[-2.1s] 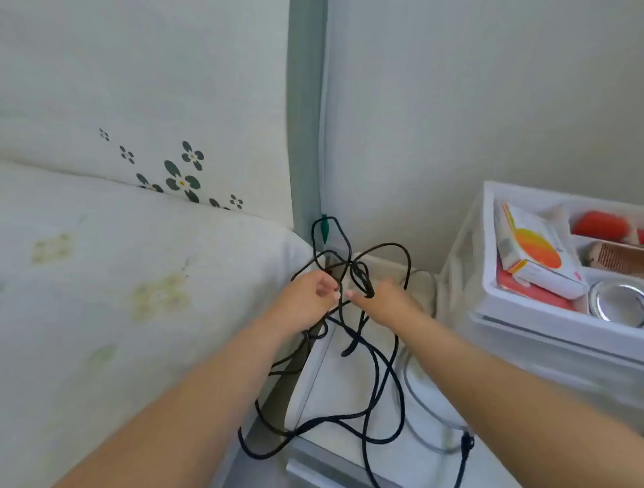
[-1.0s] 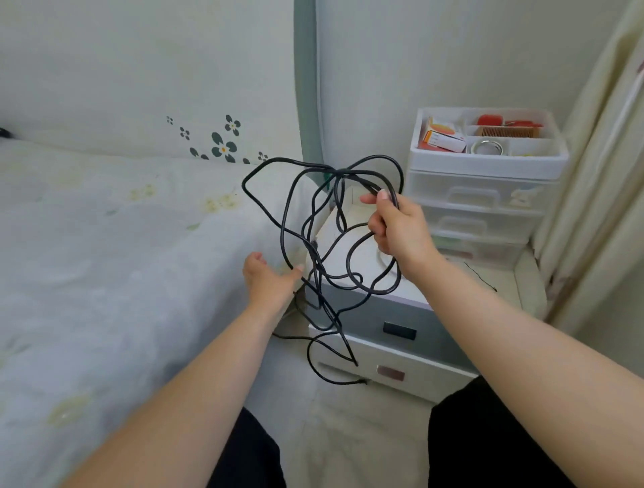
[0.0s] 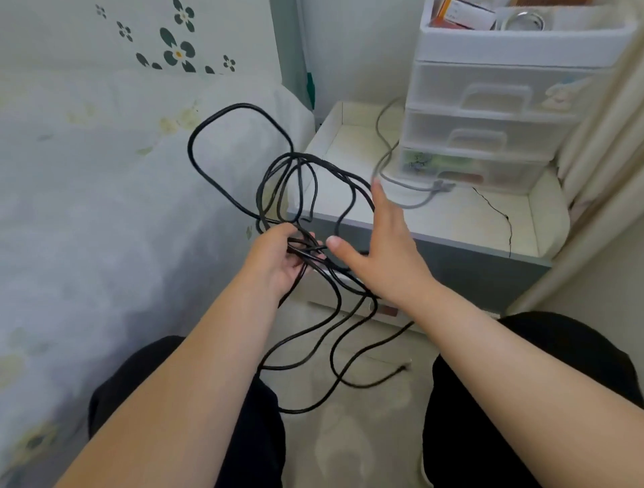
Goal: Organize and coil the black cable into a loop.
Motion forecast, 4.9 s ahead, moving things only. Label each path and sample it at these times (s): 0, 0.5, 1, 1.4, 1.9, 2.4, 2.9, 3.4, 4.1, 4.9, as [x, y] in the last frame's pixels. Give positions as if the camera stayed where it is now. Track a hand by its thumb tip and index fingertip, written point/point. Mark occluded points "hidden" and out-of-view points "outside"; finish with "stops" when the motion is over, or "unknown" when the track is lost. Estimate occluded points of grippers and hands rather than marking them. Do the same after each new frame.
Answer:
long black cable: [307, 247] [323, 237] [347, 303] [350, 303] [347, 296] [342, 287] [346, 294] [359, 287] [345, 288] [332, 278]
left hand: [300, 234]/[310, 236] [325, 201]/[324, 218] [349, 227]/[334, 207] [356, 274]/[343, 254] [357, 223]/[362, 255] [306, 188]/[314, 202] [346, 220]/[353, 241] [357, 217]/[357, 248] [315, 191]/[344, 185] [351, 219]/[351, 248]
right hand: [328, 238]/[372, 179] [360, 259]/[358, 254] [361, 266]/[348, 256] [360, 256]/[359, 260] [391, 199]/[398, 220] [356, 238]/[357, 247] [342, 272]/[353, 274] [377, 219]/[375, 223] [344, 260]/[334, 261] [333, 273]/[335, 274]

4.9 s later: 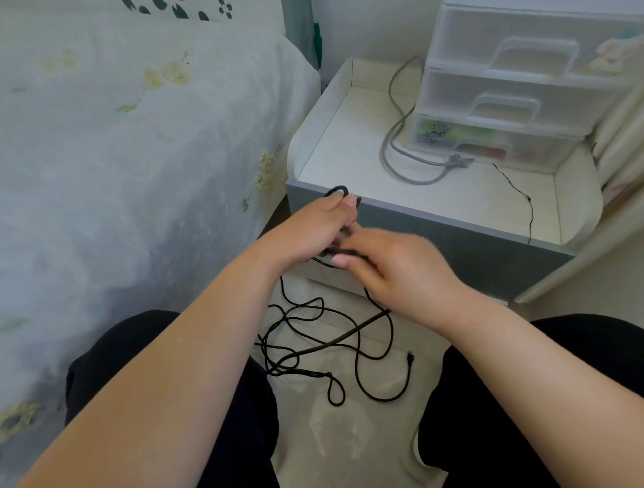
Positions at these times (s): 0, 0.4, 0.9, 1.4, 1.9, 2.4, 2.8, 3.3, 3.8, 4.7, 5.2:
long black cable: [332, 262] [357, 269] [352, 261] [356, 271] [340, 230] [331, 262] [345, 275] [360, 275] [362, 281] [361, 257] [337, 257]
left hand: [356, 195]/[355, 228] [362, 187]/[361, 218] [341, 172]/[350, 203] [349, 171]/[343, 212] [297, 167]/[306, 184] [316, 177]/[325, 195] [375, 206]/[359, 219] [375, 203]/[366, 239] [370, 194]/[368, 230] [338, 182]/[350, 200] [308, 157]/[326, 176]
right hand: [333, 257]/[335, 258] [376, 191]/[381, 195] [380, 188]/[356, 207] [383, 186]/[381, 216] [343, 259]/[355, 221] [333, 268]/[328, 257] [350, 286]/[329, 282] [370, 223]/[390, 213] [396, 191]/[388, 213] [375, 214]/[357, 234] [324, 284]/[320, 257]

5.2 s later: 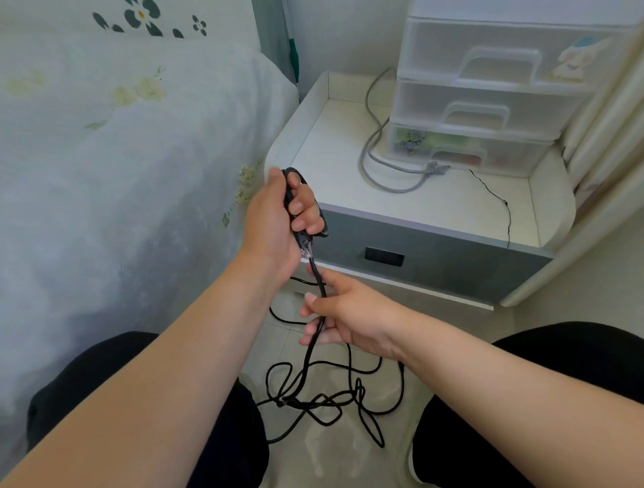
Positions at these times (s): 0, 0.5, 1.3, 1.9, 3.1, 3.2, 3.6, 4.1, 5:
long black cable: [314, 270] [313, 192] [348, 272] [329, 255] [313, 267] [317, 268] [340, 289] [357, 306] [335, 288]
left hand: [279, 169]/[298, 187] [341, 201]/[327, 212] [355, 208]/[340, 252] [292, 180]/[295, 204] [318, 183]/[309, 206] [327, 195]/[312, 215] [333, 201]/[322, 241] [371, 297]/[355, 298] [353, 246]/[335, 280]
right hand: [302, 299]/[298, 271] [334, 264]/[331, 275] [352, 215]/[354, 214] [349, 216]/[331, 214] [317, 265]/[310, 269] [316, 266]/[317, 271] [323, 278]/[323, 251] [342, 282]/[343, 262] [348, 269]/[369, 272]

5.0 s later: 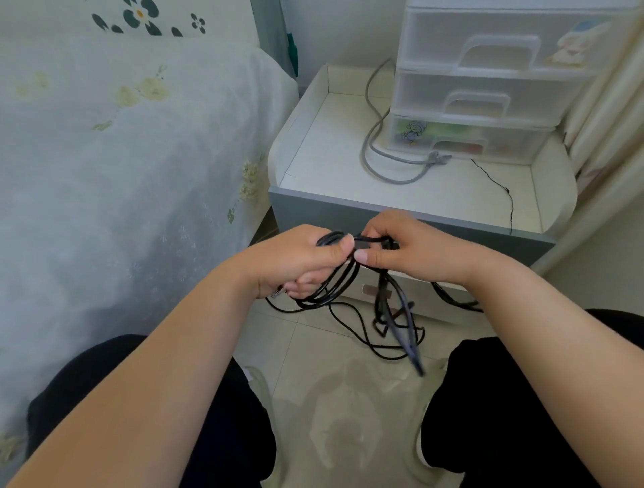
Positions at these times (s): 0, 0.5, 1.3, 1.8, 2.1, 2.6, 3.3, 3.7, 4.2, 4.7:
long black cable: [342, 277] [328, 270] [325, 264] [346, 277] [352, 277] [340, 237] [317, 260] [330, 232] [324, 234] [322, 271]
left hand: [358, 235]/[342, 269] [224, 159]/[239, 186] [327, 196]/[314, 235] [359, 242]/[326, 276] [325, 183]/[341, 238] [300, 168]/[306, 179] [242, 139]/[258, 152] [252, 172]/[261, 182] [308, 172]/[308, 192] [302, 171]/[311, 204]
right hand: [354, 259]/[374, 261] [382, 267]/[376, 277] [334, 233]/[329, 234] [371, 225]/[354, 221] [350, 241]/[342, 241] [336, 242]/[328, 241] [310, 268]/[300, 279] [315, 246]/[305, 233] [323, 245]/[329, 247] [337, 265]/[316, 262]

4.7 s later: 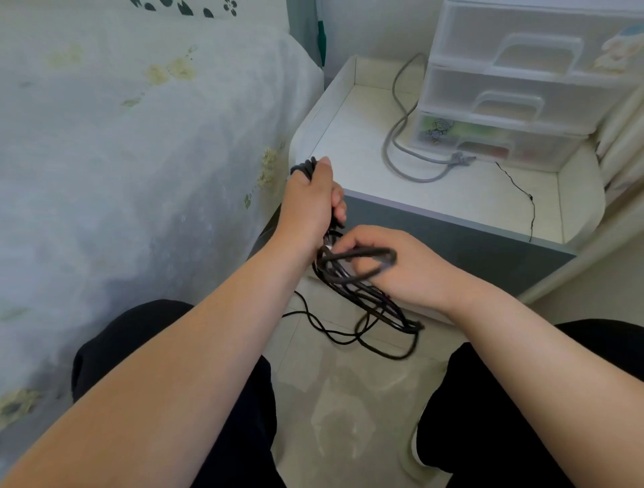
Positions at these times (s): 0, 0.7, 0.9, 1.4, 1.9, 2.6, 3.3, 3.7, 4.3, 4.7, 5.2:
long black cable: [337, 262] [326, 255] [317, 257] [338, 258] [351, 241] [341, 218] [361, 227] [362, 240] [352, 239] [350, 219] [333, 202]
left hand: [325, 161]/[332, 194] [313, 146]/[319, 178] [276, 152]/[292, 178] [357, 213]/[341, 234] [364, 208]/[347, 229] [333, 171]/[322, 186] [372, 196]/[358, 208] [376, 200]/[379, 241] [353, 201]/[343, 219] [362, 216]/[343, 231] [336, 200]/[317, 193]
right hand: [352, 257]/[332, 252] [327, 310]/[346, 301] [355, 286]/[349, 278] [393, 246]/[358, 242] [431, 211]/[405, 192] [360, 211]/[347, 228] [364, 211]/[356, 229] [369, 198]/[358, 208] [394, 203]/[375, 220] [365, 231]/[377, 228] [361, 226]/[365, 230]

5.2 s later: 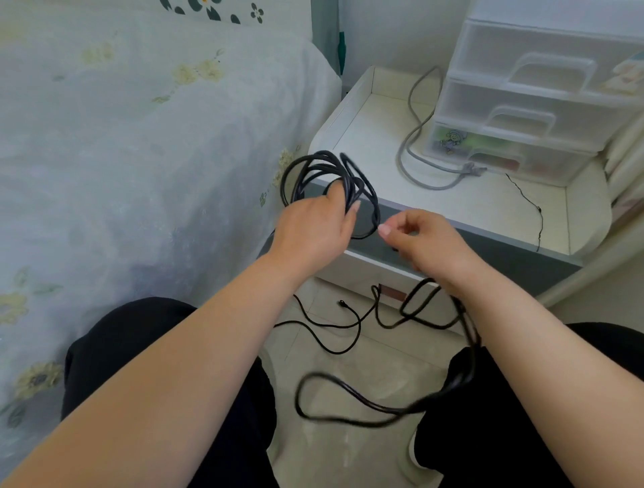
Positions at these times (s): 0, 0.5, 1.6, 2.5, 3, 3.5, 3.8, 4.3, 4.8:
long black cable: [352, 201] [289, 196] [308, 255] [322, 233] [330, 206] [284, 229] [301, 246] [348, 260] [353, 254]
left hand: [356, 200]/[337, 192] [233, 144]/[218, 155] [268, 157]/[273, 177] [316, 163]/[319, 208] [290, 133]/[294, 148] [257, 126]/[266, 155] [309, 148]/[314, 193] [369, 186]/[352, 247] [375, 212]/[344, 238]
right hand: [378, 226]/[381, 230] [464, 210]/[461, 241] [311, 251]/[317, 229] [321, 262]/[318, 239] [334, 235]/[333, 257] [314, 298]/[297, 268] [322, 264]/[326, 260] [356, 223]/[363, 235] [390, 221]/[382, 199]

